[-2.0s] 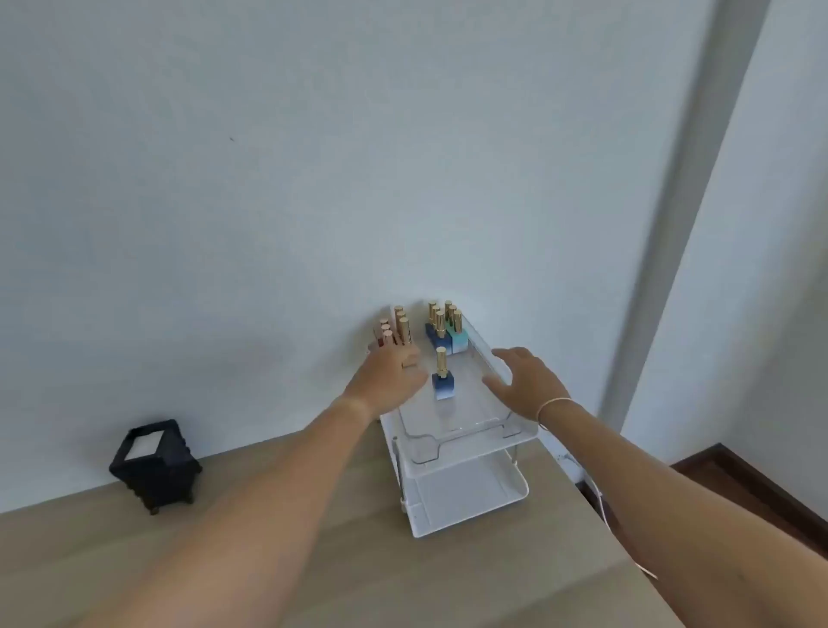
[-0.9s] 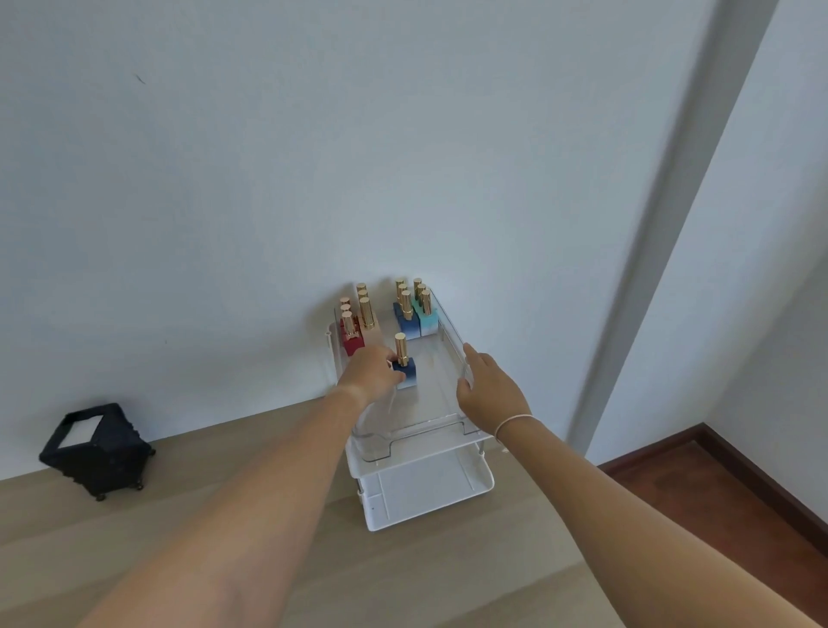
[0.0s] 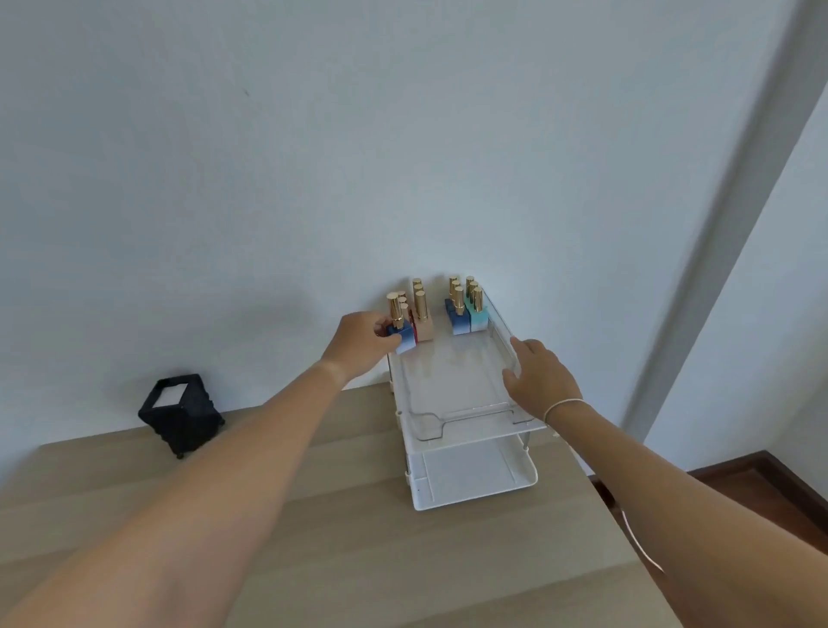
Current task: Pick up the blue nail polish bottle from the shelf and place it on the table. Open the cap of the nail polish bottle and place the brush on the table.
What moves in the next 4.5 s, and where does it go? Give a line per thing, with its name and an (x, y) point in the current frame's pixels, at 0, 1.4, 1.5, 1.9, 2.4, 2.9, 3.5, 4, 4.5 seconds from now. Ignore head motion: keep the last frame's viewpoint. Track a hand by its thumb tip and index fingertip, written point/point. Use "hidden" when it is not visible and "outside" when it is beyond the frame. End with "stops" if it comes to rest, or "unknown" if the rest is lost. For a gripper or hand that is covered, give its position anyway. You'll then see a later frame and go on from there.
blue nail polish bottle: (402, 337) (267, 554) (269, 555) (273, 554) (273, 556) (273, 556) (273, 556) (271, 555) (262, 548)
gold nail polish cap with brush: (395, 308) (257, 538) (259, 539) (262, 537) (262, 538) (262, 538) (262, 538) (262, 541) (273, 527)
left hand: (391, 339)/(383, 345) (252, 566)/(260, 561) (255, 568)/(264, 559) (261, 565)/(272, 550) (246, 585)/(245, 548) (207, 607)/(200, 573) (245, 590)/(238, 552) (271, 566)/(270, 542) (260, 555)/(260, 545)
right hand: (507, 368)/(515, 340) (320, 598)/(334, 567) (320, 598)/(334, 566) (321, 597)/(335, 564) (327, 603)/(334, 563) (276, 463)/(277, 449) (245, 498)/(248, 496) (254, 530)/(263, 525) (285, 518)/(271, 510)

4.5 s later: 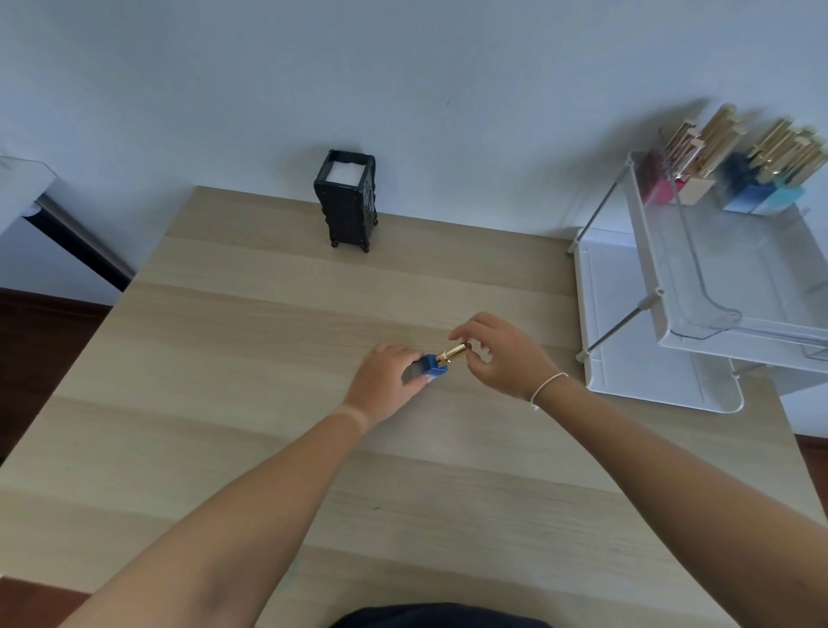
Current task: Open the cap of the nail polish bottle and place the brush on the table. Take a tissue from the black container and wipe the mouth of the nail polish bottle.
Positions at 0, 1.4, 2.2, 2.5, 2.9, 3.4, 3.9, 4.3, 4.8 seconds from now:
blue nail polish bottle: (432, 366) (430, 363) (422, 356) (417, 352) (409, 349) (407, 349) (409, 349) (401, 351) (369, 351)
gold nail polish cap with brush: (453, 354) (454, 349) (483, 337) (478, 317) (471, 311) (476, 322) stops
left hand: (430, 373)/(424, 361) (427, 367)/(422, 353) (420, 362)/(414, 351) (414, 360)/(410, 350) (407, 359)/(404, 347) (405, 358)/(401, 348) (408, 358)/(404, 347) (400, 361)/(397, 350) (372, 363)/(366, 361)
right hand: (469, 351)/(452, 337) (460, 344)/(452, 341) (491, 342)/(481, 336) (482, 325)/(478, 320) (467, 326)/(466, 316) (470, 333)/(469, 325) (468, 335)/(471, 325) (475, 344)/(478, 329) (438, 339)/(440, 327)

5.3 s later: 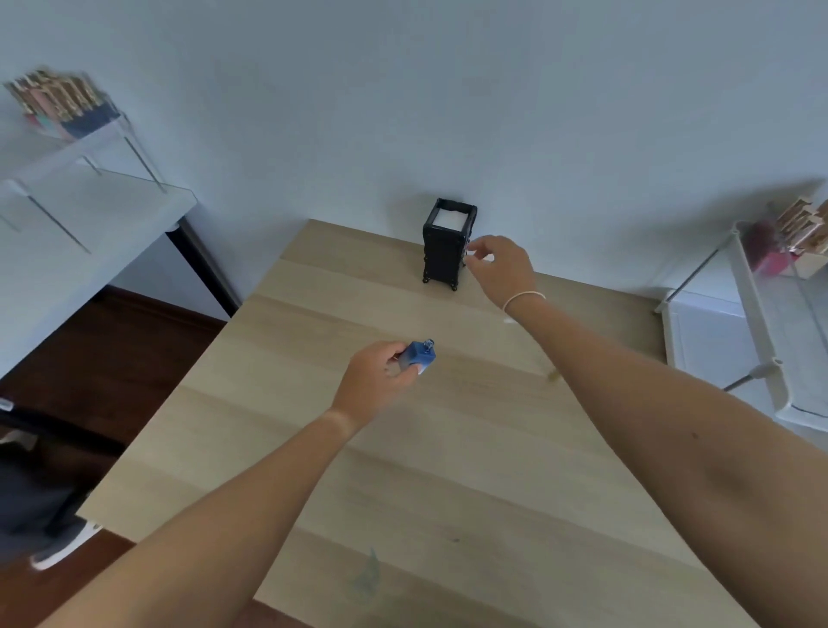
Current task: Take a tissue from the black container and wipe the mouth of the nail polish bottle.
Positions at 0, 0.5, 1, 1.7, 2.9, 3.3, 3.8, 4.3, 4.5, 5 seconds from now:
blue nail polish bottle: (418, 355) (417, 348) (420, 342) (423, 341) (492, 352) (504, 363) (511, 369) (517, 378) (520, 378) (524, 383)
white tissue pad: hidden hidden hidden (459, 205) (510, 339) (521, 348) (528, 355) (535, 363) (540, 364) (546, 373)
left hand: (416, 367)/(416, 363) (414, 359)/(417, 348) (419, 352)/(423, 338) (421, 351)/(425, 335) (485, 364)/(479, 363) (504, 371)/(496, 370) (510, 377)/(503, 379) (510, 380)/(497, 391) (515, 380)/(508, 382) (517, 385)/(511, 381)
right hand: (471, 254)/(466, 248) (461, 212)/(451, 210) (464, 221)/(459, 225) (473, 206)/(467, 204) (515, 353)/(505, 344) (519, 357)/(516, 349) (529, 354)/(524, 362) (532, 367)/(527, 362) (540, 367)/(535, 370) (542, 370)/(553, 380)

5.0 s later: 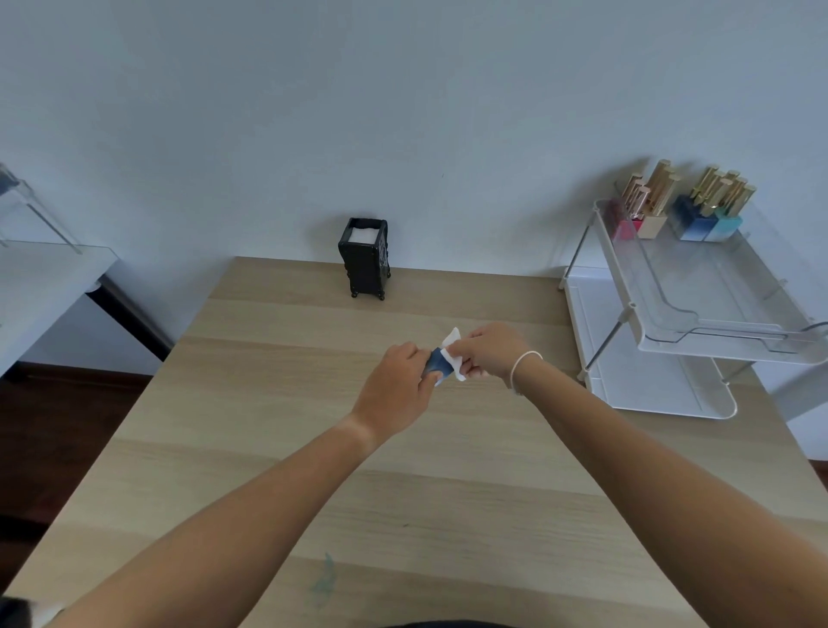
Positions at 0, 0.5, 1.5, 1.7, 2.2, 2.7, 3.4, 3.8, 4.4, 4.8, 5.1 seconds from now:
blue nail polish bottle: (439, 365) (437, 362) (436, 362) (434, 360) (441, 356) (450, 364) (443, 351) (442, 355) (451, 352) (448, 349) (439, 334)
white tissue pad: (454, 352) (451, 350) (451, 355) (450, 353) (455, 343) (461, 350) (466, 341) (458, 340) (465, 336) (469, 339) (477, 333)
left hand: (431, 367)/(428, 366) (430, 362)/(424, 370) (432, 364)/(430, 365) (429, 362)/(434, 362) (436, 356)/(432, 367) (444, 367)/(443, 366) (438, 357)/(444, 341) (437, 360)/(443, 348) (447, 354)/(444, 356) (447, 351)/(446, 352) (435, 338)/(434, 339)
right hand: (451, 351)/(460, 357) (450, 345)/(441, 343) (447, 354)/(448, 352) (447, 349)/(443, 352) (453, 341)/(452, 348) (454, 346)/(464, 359) (473, 337)/(461, 339) (466, 342)/(453, 338) (464, 333)/(461, 335) (468, 335)/(464, 350) (482, 326)/(472, 337)

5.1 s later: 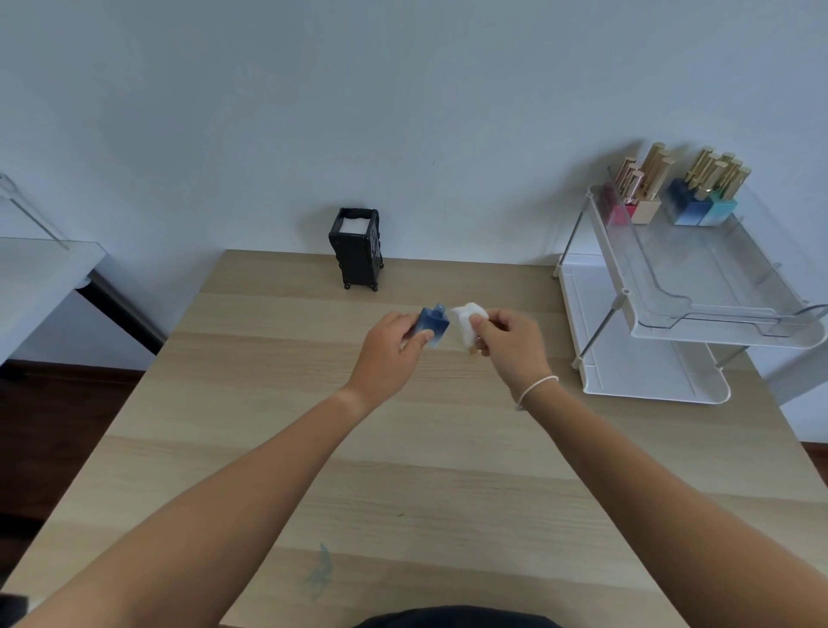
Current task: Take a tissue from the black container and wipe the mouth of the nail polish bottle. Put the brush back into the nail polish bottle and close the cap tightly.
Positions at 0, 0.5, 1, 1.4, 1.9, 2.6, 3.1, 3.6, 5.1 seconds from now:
blue nail polish bottle: (431, 324) (436, 338) (436, 348) (435, 353) (431, 377) (440, 377) (439, 387) stops
white tissue pad: (468, 322) (456, 329) (455, 331) (469, 338) (469, 365) (473, 383) (471, 388) (473, 395) (480, 402)
left hand: (426, 328)/(426, 329) (434, 342)/(439, 334) (431, 352)/(440, 344) (428, 358)/(438, 348) (425, 382)/(429, 363) (437, 388)/(440, 370) (436, 396)/(441, 387) (433, 397)/(434, 383) (433, 397)/(436, 381)
right hand: (473, 316)/(464, 326) (454, 327)/(450, 328) (457, 332)/(450, 336) (477, 340)/(467, 340) (476, 367)/(467, 362) (480, 385)/(475, 376) (477, 390)/(473, 381) (480, 397)/(476, 389) (473, 349)/(478, 334)

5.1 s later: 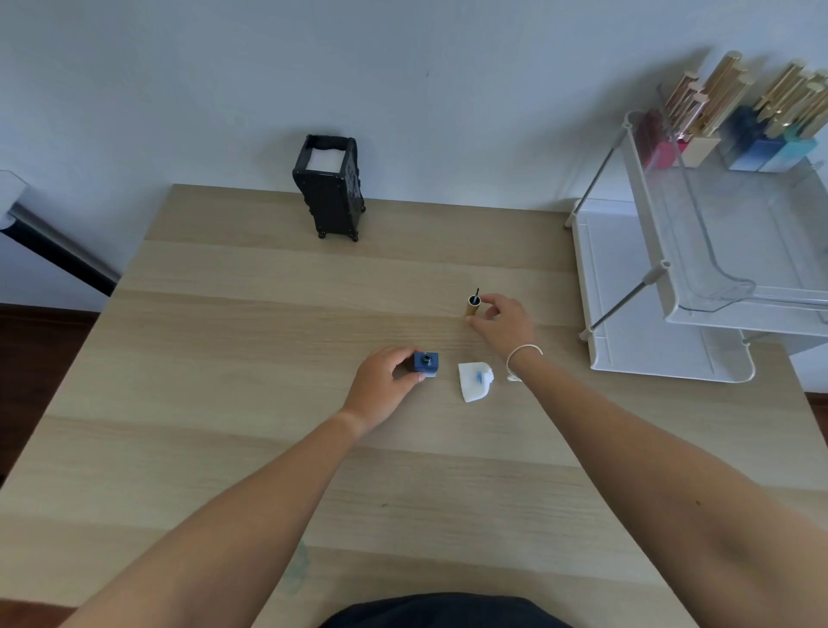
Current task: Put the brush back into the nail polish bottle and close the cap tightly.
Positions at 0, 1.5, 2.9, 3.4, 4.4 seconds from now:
blue nail polish bottle: (426, 364) (402, 342) (415, 347) stops
gold nail polish cap with brush: (472, 307) (464, 332) (454, 338) (447, 343) (446, 343)
left hand: (421, 373)/(426, 355) (401, 354)/(402, 336) (412, 356)/(411, 332) (420, 359)/(418, 337) (416, 357)/(419, 335)
right hand: (469, 317)/(475, 298) (465, 332)/(461, 322) (456, 331)/(448, 326) (448, 335)/(440, 328) (459, 327)/(463, 326)

